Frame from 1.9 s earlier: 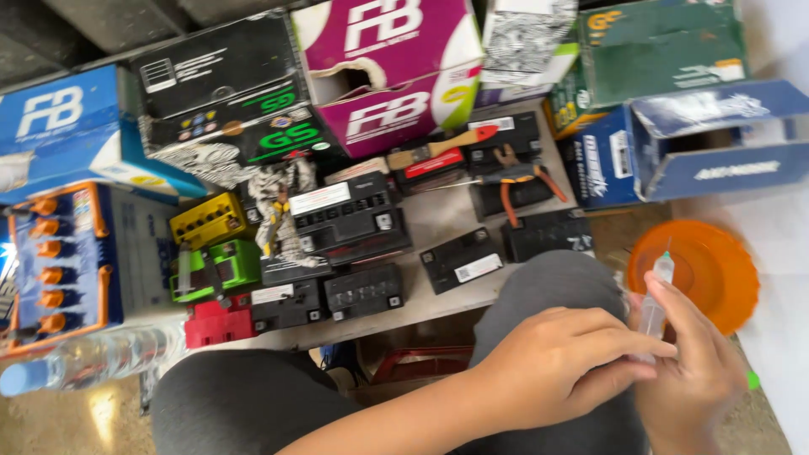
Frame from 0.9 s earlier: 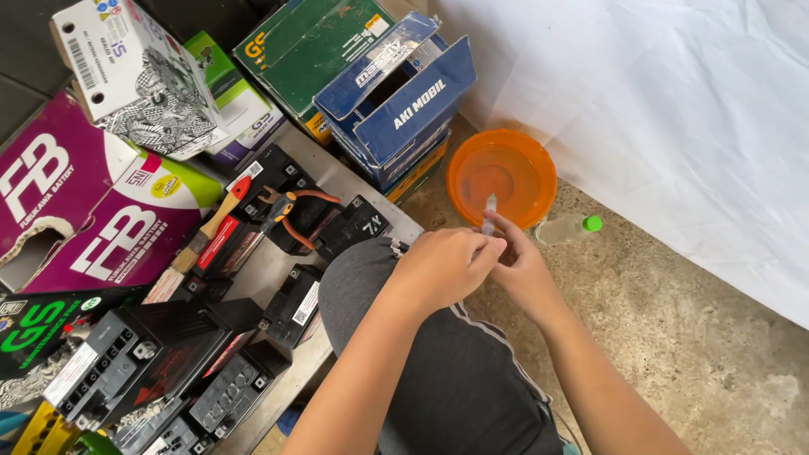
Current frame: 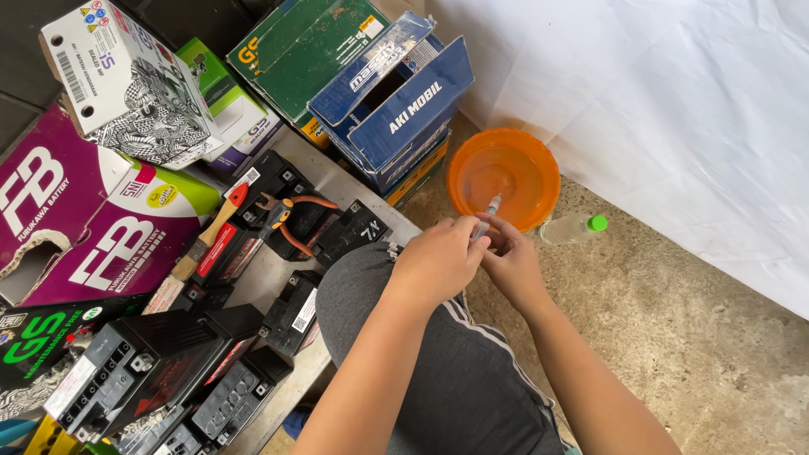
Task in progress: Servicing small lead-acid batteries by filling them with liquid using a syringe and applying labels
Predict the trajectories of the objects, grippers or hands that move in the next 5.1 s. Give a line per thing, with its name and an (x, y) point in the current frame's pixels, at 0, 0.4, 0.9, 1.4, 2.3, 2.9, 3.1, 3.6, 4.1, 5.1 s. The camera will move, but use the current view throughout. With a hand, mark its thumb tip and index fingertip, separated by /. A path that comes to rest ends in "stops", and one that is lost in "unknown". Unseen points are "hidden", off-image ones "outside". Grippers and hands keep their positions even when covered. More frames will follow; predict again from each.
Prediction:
clear syringe with green needle hub: (485, 220) (485, 220) (481, 219) (480, 218) (482, 217) (485, 214) (484, 213) (410, 221) (200, 359) outside
left hand: (483, 239)/(474, 224) (470, 242)/(466, 223) (466, 244)/(461, 228) (465, 247)/(457, 235) (464, 250)/(457, 245) (461, 249)/(457, 245) (460, 248)/(457, 241) (404, 264)/(401, 232) (175, 422)/(185, 373) outside
right hand: (469, 246)/(478, 215) (465, 244)/(472, 216) (465, 246)/(470, 221) (465, 247)/(467, 225) (463, 241)/(463, 228) (467, 240)/(472, 226) (468, 240)/(472, 219) (423, 269)/(445, 217) (253, 426)/(200, 382) outside

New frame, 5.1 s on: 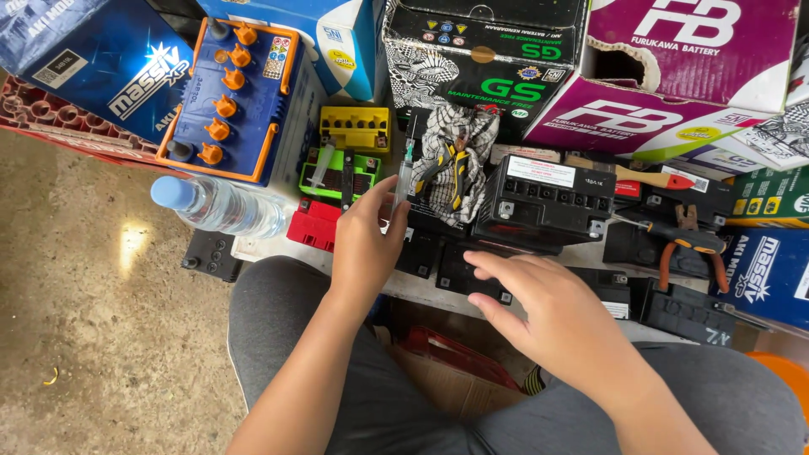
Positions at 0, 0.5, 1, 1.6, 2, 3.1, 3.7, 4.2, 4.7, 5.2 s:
clear syringe with green needle hub: (403, 181) (360, 162) (365, 160) (358, 155) (363, 166) stops
left hand: (404, 206)/(396, 180) (361, 187)/(352, 162) (364, 185)/(367, 159) (362, 187)/(360, 158) (373, 184)/(367, 155) (386, 249)/(399, 211) (389, 245)/(397, 202) (434, 219)/(445, 172) (509, 188)/(559, 134) (507, 191)/(556, 135)
right hand: (474, 305)/(467, 260) (471, 299)/(460, 267) (463, 301)/(452, 270) (469, 293)/(460, 265) (476, 282)/(469, 260) (482, 283)/(479, 266) (485, 283)/(479, 262) (513, 271)/(505, 249) (565, 176)/(576, 139) (535, 195)/(540, 163)

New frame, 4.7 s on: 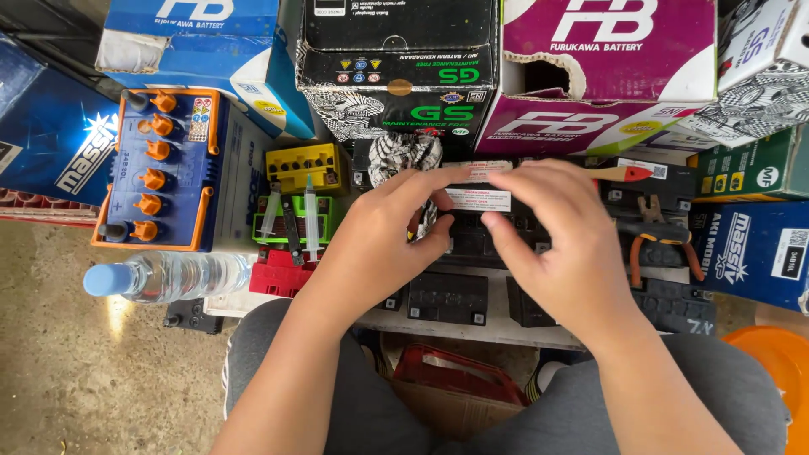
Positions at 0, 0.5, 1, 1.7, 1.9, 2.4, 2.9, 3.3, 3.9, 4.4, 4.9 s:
left hand: (439, 230)/(474, 172) (437, 234)/(469, 175) (385, 230)/(407, 205) (345, 286)/(352, 270) (348, 281)/(358, 270) (343, 277)/(365, 273) (356, 274)/(361, 270) (449, 235)/(452, 223) (464, 231)/(473, 215) (454, 225)/(467, 212) (446, 230)/(463, 215)
right hand: (489, 213)/(492, 175) (467, 233)/(465, 201) (459, 236)/(451, 217) (458, 234)/(447, 210) (458, 234)/(456, 193) (472, 235)/(488, 178) (488, 225)/(504, 170) (493, 224)/(497, 177) (495, 230)/(487, 197) (495, 229)/(484, 204) (496, 227)/(477, 209)

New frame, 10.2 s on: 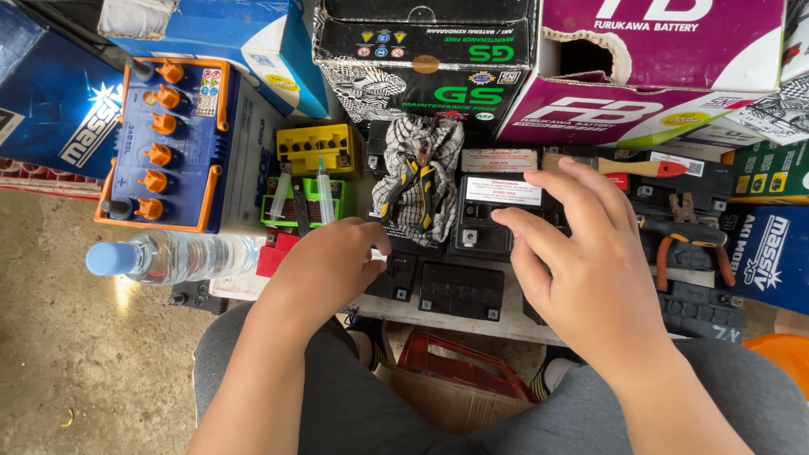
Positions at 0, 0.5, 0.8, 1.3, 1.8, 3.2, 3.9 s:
left hand: (376, 265)/(384, 257) (356, 270)/(376, 265) (353, 269)/(378, 254) (351, 276)/(377, 251) (446, 249)/(462, 239) (446, 205)/(480, 169) (390, 240)/(402, 240)
right hand: (522, 229)/(502, 215) (526, 226)/(508, 208) (533, 221)/(531, 186) (541, 219)/(539, 183) (534, 221)/(524, 198) (540, 229)/(511, 212) (533, 225)/(520, 217)

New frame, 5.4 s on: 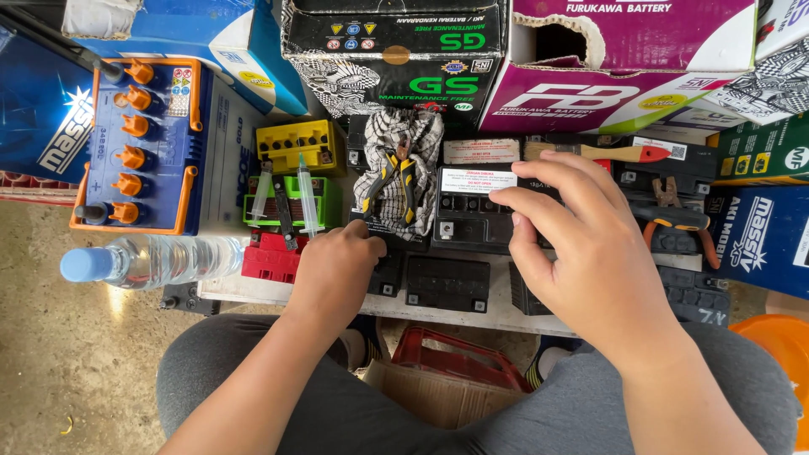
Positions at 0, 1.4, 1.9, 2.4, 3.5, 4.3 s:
left hand: (338, 271)/(370, 264) (394, 233)/(404, 225) (502, 220)/(507, 203) (497, 216)/(504, 188) (498, 224)/(504, 204) (500, 220)/(505, 200)
right hand: (521, 210)/(499, 192) (527, 200)/(506, 191) (517, 195)/(518, 191) (518, 192)/(518, 193) (521, 218)/(520, 204) (523, 214)/(519, 204)

